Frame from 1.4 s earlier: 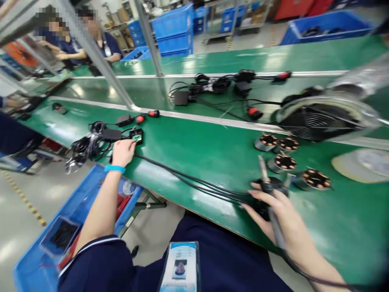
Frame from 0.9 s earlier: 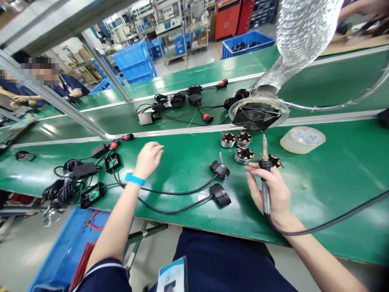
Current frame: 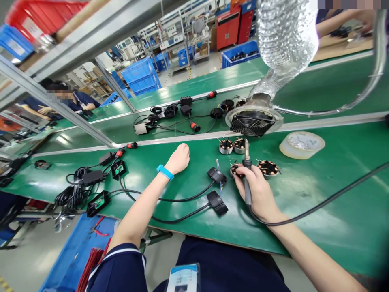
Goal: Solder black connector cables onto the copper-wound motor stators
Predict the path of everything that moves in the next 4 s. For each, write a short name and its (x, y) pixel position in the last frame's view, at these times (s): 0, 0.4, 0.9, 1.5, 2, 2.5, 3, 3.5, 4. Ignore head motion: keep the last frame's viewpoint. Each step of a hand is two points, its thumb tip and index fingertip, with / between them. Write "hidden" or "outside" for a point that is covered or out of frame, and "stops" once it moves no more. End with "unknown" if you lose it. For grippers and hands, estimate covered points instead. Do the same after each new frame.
grey soldering iron: (247, 178) (254, 180) (248, 174) (244, 164) (239, 167) (236, 171) (236, 170) (238, 168) (260, 165)
copper-wound motor stator: (237, 170) (238, 171) (233, 168) (224, 168) stops
black round connector with cable: (217, 177) (217, 177) (220, 174) (213, 171) (210, 174) (213, 184) (212, 182) (210, 176) (208, 167)
thin silver solder wire: (175, 118) (190, 111) (196, 110) (213, 102) (196, 101) (198, 107) (196, 105) (202, 118) (198, 111)
left hand: (188, 153)/(189, 154) (222, 163)/(214, 166) (225, 163)/(218, 163) (219, 163)/(219, 166) (214, 159)/(212, 163) (217, 171)/(214, 177) (217, 169)/(216, 173) (217, 165)/(215, 170) (213, 156)/(212, 161)
right hand: (236, 175)/(234, 169) (237, 176)/(241, 170) (234, 173)/(237, 165) (223, 161)/(229, 154) (216, 162)/(226, 158) (216, 167)/(221, 163) (218, 165)/(222, 161) (222, 164)/(224, 160) (242, 153)/(240, 143)

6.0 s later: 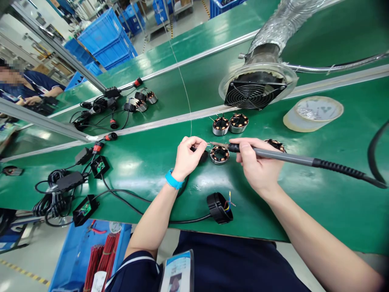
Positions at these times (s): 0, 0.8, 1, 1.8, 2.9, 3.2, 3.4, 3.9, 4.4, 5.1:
grey soldering iron: (274, 155) (278, 155) (278, 155) (238, 153) (224, 160) (256, 157) (277, 158) (268, 161) (278, 158) (249, 163)
thin silver solder wire: (185, 89) (186, 91) (186, 91) (187, 89) (189, 91) (189, 92) (189, 93) (188, 95) stops
left hand: (205, 143)/(205, 150) (205, 143)/(205, 150) (205, 143)/(205, 150) (205, 145)/(204, 153) (205, 149)/(204, 155) stops
right hand: (242, 142)/(231, 141) (248, 139)/(235, 139) (248, 140)/(235, 140) (220, 142)/(214, 131) (216, 150)/(204, 140) (232, 144)/(225, 138) (244, 146)/(232, 150) (236, 148)/(226, 152) (244, 144)/(232, 149) (226, 146)/(220, 139)

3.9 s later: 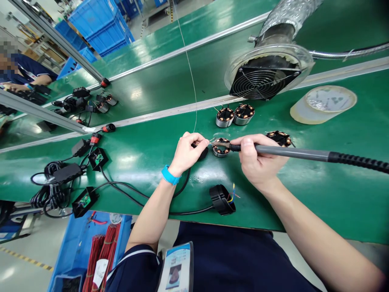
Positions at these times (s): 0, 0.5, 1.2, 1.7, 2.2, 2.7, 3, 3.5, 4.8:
grey soldering iron: (278, 151) (290, 148) (258, 154) (227, 150) (235, 156) (233, 158) (237, 151) (240, 150) (283, 163)
thin silver solder wire: (193, 81) (193, 82) (194, 83) (199, 77) (186, 77) (181, 77) stops
left hand: (207, 141)/(205, 149) (207, 141)/(204, 149) (208, 141)/(206, 149) (208, 140)/(207, 148) (212, 147)/(208, 153) (213, 144)/(208, 149) stops
right hand: (244, 138)/(231, 143) (254, 134)/(239, 139) (233, 136)/(227, 128) (218, 142)/(209, 128) (222, 145)/(214, 133) (220, 147)/(213, 136) (223, 144)/(219, 131) (222, 143)/(222, 128) (254, 145)/(237, 147)

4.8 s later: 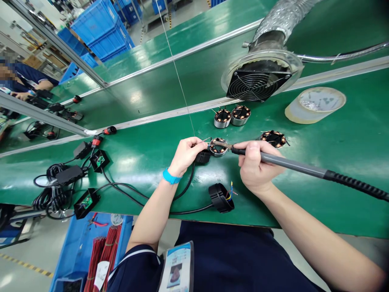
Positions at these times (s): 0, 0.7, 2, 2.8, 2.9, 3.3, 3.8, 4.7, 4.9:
grey soldering iron: (277, 160) (276, 163) (275, 161) (257, 158) (247, 157) (231, 150) (234, 144) (228, 146) (230, 148)
black round connector with cable: (202, 157) (202, 157) (202, 157) (202, 157) (202, 157) (202, 157) (196, 150) stops
thin silver solder wire: (180, 84) (180, 83) (179, 84) (180, 84) (180, 84) (180, 84) (205, 79) (163, 95) (183, 88)
left hand: (209, 144)/(205, 149) (210, 144)/(206, 148) (209, 143)/(206, 148) (209, 144)/(206, 149) (209, 144)/(206, 149) (209, 144)/(205, 148) (204, 144)/(202, 149) (183, 122)/(189, 126) (197, 125)/(202, 115)
right hand: (249, 143)/(233, 146) (247, 145)/(232, 148) (249, 144)/(233, 147) (236, 139)/(228, 134) (227, 142)/(226, 131) (214, 151)/(218, 128) (221, 146)/(221, 129) (212, 152)/(218, 129) (214, 150)/(219, 129)

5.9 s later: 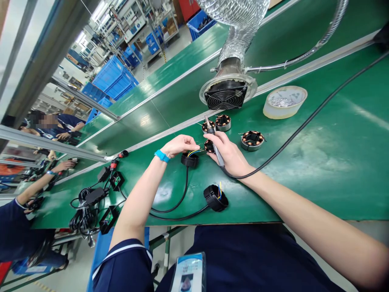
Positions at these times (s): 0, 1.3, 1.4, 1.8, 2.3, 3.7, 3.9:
left hand: (204, 148)/(193, 149) (209, 148)/(200, 157) (212, 150)/(202, 158) (205, 155)/(196, 158) (203, 157)/(198, 157) (203, 154)/(200, 160) (204, 156)/(200, 157)

